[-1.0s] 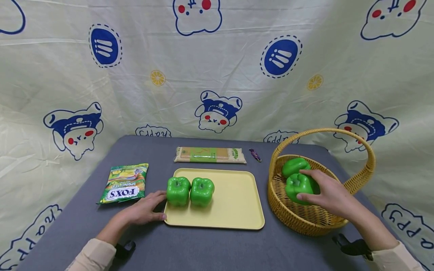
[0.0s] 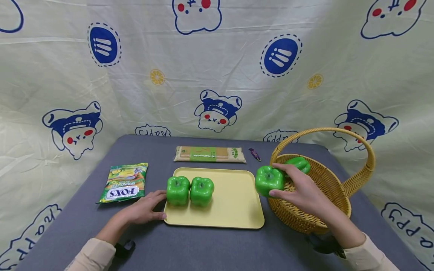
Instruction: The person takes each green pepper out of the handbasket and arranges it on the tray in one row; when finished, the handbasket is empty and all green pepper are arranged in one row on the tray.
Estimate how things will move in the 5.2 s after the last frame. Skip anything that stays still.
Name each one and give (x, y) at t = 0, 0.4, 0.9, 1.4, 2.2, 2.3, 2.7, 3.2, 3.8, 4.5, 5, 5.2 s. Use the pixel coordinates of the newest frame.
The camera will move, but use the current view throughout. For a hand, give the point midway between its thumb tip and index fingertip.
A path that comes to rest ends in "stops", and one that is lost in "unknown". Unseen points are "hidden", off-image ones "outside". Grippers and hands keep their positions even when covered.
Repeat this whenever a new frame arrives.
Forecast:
green bell pepper: (270, 181) (253, 184) (236, 188) (229, 192) (226, 194) stops
right hand: (277, 178) (261, 181) (245, 185) (238, 188) (235, 189) (235, 189) (235, 188) (244, 180) (265, 172) (287, 166) (291, 160) (292, 159)

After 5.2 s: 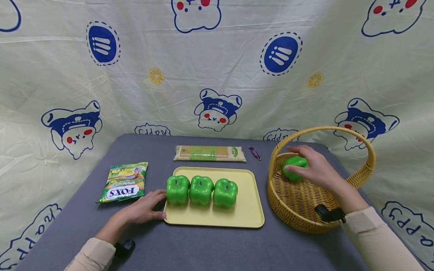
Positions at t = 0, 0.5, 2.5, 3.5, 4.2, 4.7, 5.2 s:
green bell pepper: (295, 169) (294, 168) (296, 172) (295, 172) (296, 175) (298, 177) (299, 174)
right hand: (292, 158) (289, 156) (298, 168) (293, 167) (294, 172) (296, 172) (299, 170)

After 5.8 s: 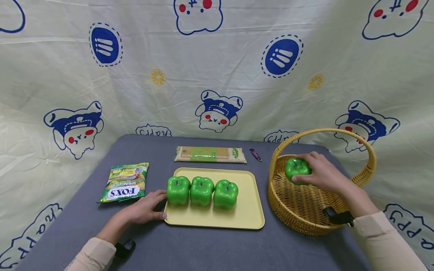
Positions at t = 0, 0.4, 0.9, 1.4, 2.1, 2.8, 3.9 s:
green bell pepper: (298, 171) (298, 171) (295, 171) (283, 177) (264, 186) (254, 191) (250, 194)
right hand: (299, 166) (301, 167) (299, 169) (289, 174) (270, 184) (259, 187) (255, 190)

